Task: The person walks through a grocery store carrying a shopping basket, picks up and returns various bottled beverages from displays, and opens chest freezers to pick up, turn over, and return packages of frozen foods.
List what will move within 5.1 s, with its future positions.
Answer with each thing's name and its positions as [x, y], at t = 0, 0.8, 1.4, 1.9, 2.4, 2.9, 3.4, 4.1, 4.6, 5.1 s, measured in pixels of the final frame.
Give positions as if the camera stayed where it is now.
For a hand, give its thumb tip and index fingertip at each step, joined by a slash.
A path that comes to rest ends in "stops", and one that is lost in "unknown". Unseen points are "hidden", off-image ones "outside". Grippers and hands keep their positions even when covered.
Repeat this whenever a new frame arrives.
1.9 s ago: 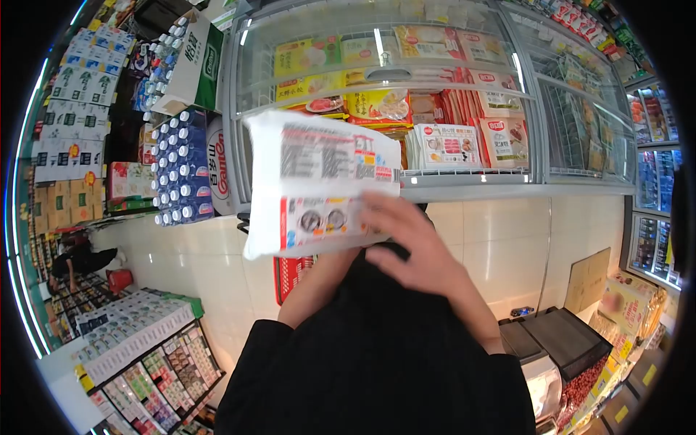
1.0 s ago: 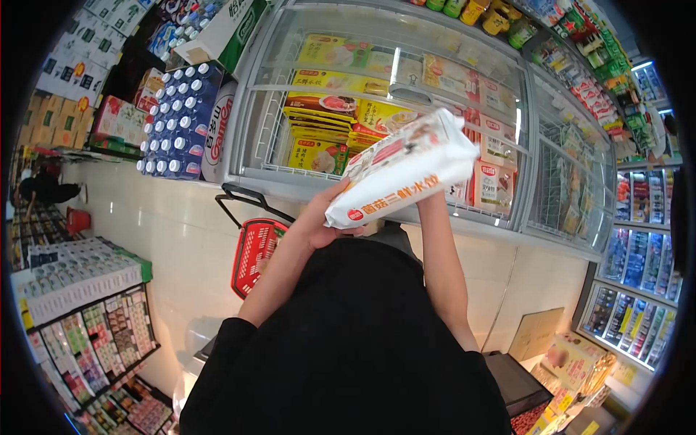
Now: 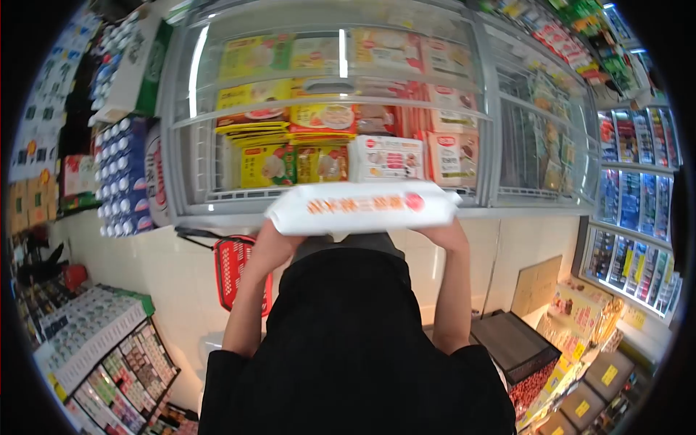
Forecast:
white bag of frozen dumplings: [362, 207] [390, 162] [388, 154] stops
yellow bag of frozen dumplings: [252, 103] [252, 103] [252, 103] [248, 111] [240, 106] [243, 122] [321, 189] [376, 239] [382, 246] [274, 317]
left hand: [312, 230]/[313, 207] [381, 167]/[370, 156] [298, 185]/[294, 182] [237, 189]/[237, 191] [235, 193]/[234, 193] [234, 193]/[233, 195] [246, 183]/[249, 184] [320, 234]/[326, 228] [319, 246]/[327, 241] [187, 244]/[219, 204]
right hand: [407, 219]/[407, 196] [417, 160]/[418, 159] [410, 130]/[415, 121] [282, 106]/[284, 113] [266, 93]/[263, 103] [262, 116]/[261, 118] [370, 207]/[364, 199] [453, 229]/[431, 224] [445, 268]/[433, 245] [339, 371]/[312, 378]

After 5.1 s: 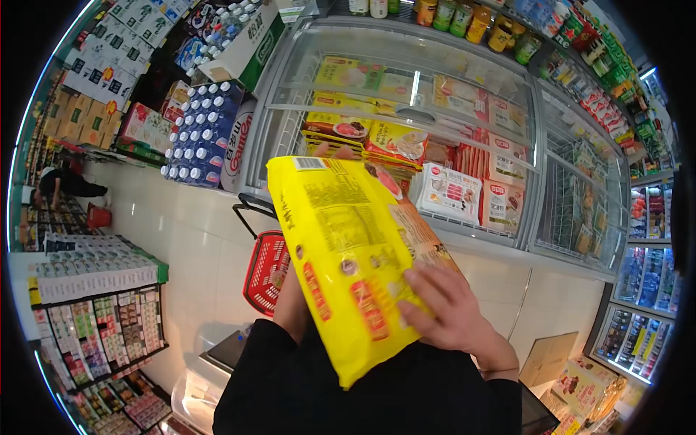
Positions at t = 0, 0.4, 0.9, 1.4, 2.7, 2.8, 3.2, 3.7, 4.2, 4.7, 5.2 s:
yellow bag of frozen dumplings: [353, 261] [284, 224] [335, 193] [358, 150] [341, 115] stops
peach and red bag of pork buns: [507, 159] [507, 159] [507, 159] [507, 159] [507, 159] [507, 159] [507, 159] [503, 159] [506, 159] [472, 198] [436, 202]
left hand: [298, 172]/[332, 157] [260, 182]/[281, 171] [291, 187]/[299, 188] [323, 153]/[324, 159] [340, 185]/[338, 184] [342, 185]/[338, 184] [349, 191]/[347, 188] [419, 205]/[419, 206] [418, 204]/[416, 208] [452, 197]/[449, 195] [399, 185]/[401, 184]
right hand: [409, 315]/[396, 301] [308, 274]/[285, 251] [382, 203]/[382, 202] [388, 154]/[384, 157] [424, 215]/[429, 211] [433, 220]/[438, 217] [488, 218]/[486, 218] [501, 179]/[496, 180] [505, 176]/[503, 175] [473, 228]/[467, 224] [468, 250]/[467, 233]

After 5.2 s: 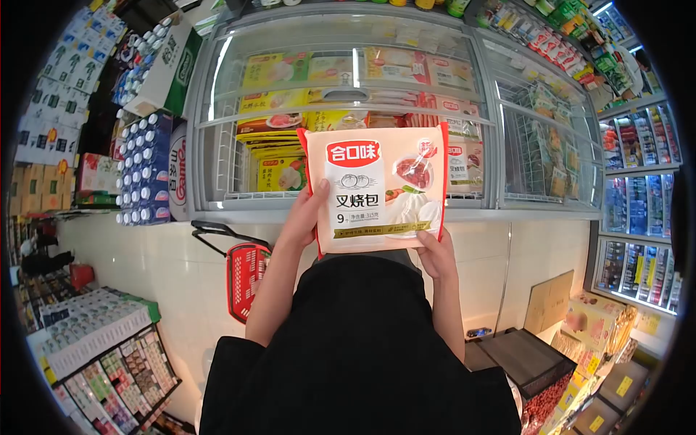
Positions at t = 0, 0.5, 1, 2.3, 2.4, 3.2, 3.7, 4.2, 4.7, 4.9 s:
peach and red bag of pork buns: [375, 187] [290, 216] [291, 216] [455, 117] stops
sliding glass freezer lid: [343, 71] [343, 71] [343, 71] [343, 71] [343, 71] [343, 71] [340, 107] [321, 138] [344, 144] [344, 144]
left hand: [326, 181]/[332, 178] [309, 178]/[362, 197] [308, 182]/[365, 203] [367, 185]/[363, 181] [366, 185]/[362, 182] [354, 114]/[345, 99] [352, 131]/[344, 125] [335, 195]/[336, 188] [196, 220]/[207, 222] [198, 220]/[205, 222]
right hand: [423, 231]/[419, 212] [349, 326]/[331, 264] [357, 314]/[340, 262] [459, 134]/[464, 133] [460, 134]/[462, 133] [438, 167]/[435, 165] [387, 185]/[391, 175] [345, 204]/[345, 185] [377, 224]/[380, 209] [432, 269]/[437, 261]

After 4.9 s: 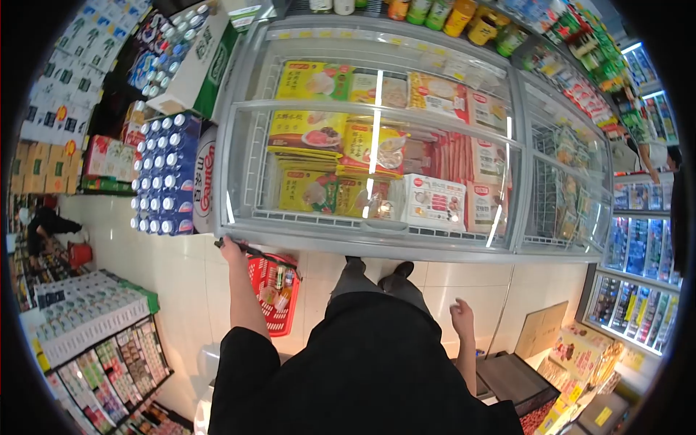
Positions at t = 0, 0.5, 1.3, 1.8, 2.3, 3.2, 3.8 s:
red shopping basket: [272, 294] [289, 301] [318, 304] [353, 303] [404, 310] [470, 306] [476, 307]
left hand: [223, 235]/[230, 237] [278, 275]/[292, 278] [380, 303]/[378, 315] [440, 317]/[439, 331] [498, 332]/[488, 341] [520, 269]/[508, 272] [581, 246]/[579, 248]
right hand: [452, 307]/[457, 299] [443, 356]/[443, 351] [479, 366]/[475, 364] [529, 336]/[525, 334] [557, 307]/[553, 307] [565, 298]/[563, 296] [587, 248]/[583, 249]

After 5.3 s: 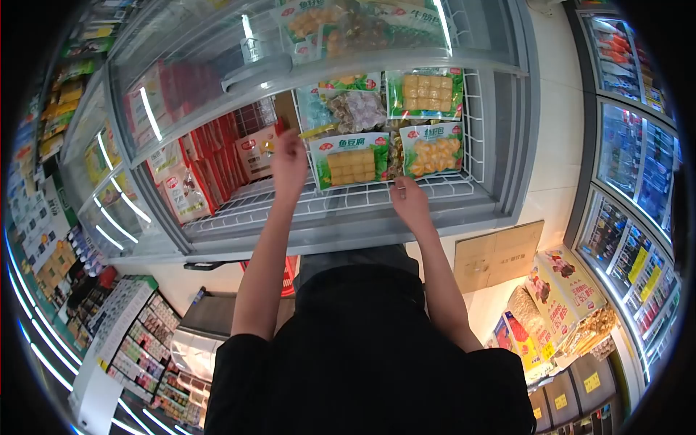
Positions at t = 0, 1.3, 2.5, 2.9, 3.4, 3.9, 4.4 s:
green pack of fish tofu: [350, 161] [271, 306] [265, 330] [265, 339] [262, 335] [262, 315] [314, 189]
left hand: [300, 142]/[292, 132] [245, 325]/[253, 302] [226, 338]/[244, 326] [248, 342]/[251, 327] [245, 336]/[251, 322] [256, 300]/[271, 286] [311, 206]/[308, 197]
right hand: [393, 187]/[397, 179] [294, 330]/[290, 311] [284, 347]/[276, 328] [282, 358]/[273, 342] [278, 348]/[275, 337] [277, 353]/[265, 320] [387, 208]/[385, 194]

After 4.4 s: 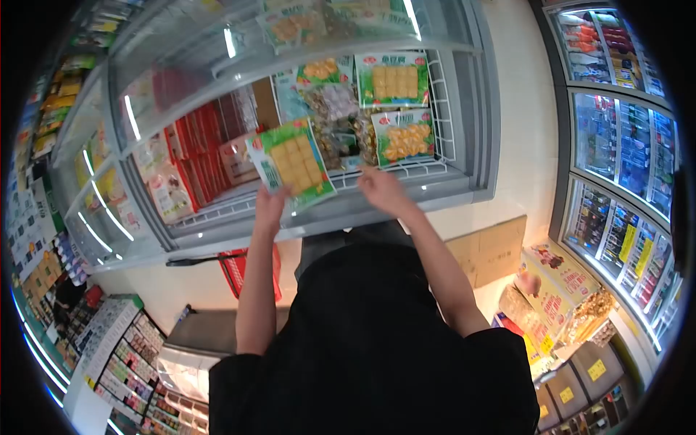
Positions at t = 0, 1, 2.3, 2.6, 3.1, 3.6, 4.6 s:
green pack of fish tofu: [291, 165] [313, 143] stops
green pack of fish balls: [405, 137] [399, 141] [239, 298] [273, 268] [402, 125] [373, 131] [373, 131]
clear bag of frozen shellfish: [335, 102] [335, 102] [335, 102] [335, 102] [335, 102] [335, 102] [319, 100]
left hand: [289, 183]/[286, 177] [315, 196]/[307, 184] [211, 270]/[225, 257] [247, 254]/[259, 240] [259, 202]/[253, 199] [257, 204]/[257, 206] [257, 207]/[257, 209]
right hand: [362, 181]/[360, 169] [394, 131]/[401, 137] [262, 321]/[251, 297] [287, 278]/[282, 257] [401, 143]/[413, 134] [326, 70]/[327, 71] [315, 118]/[315, 117]

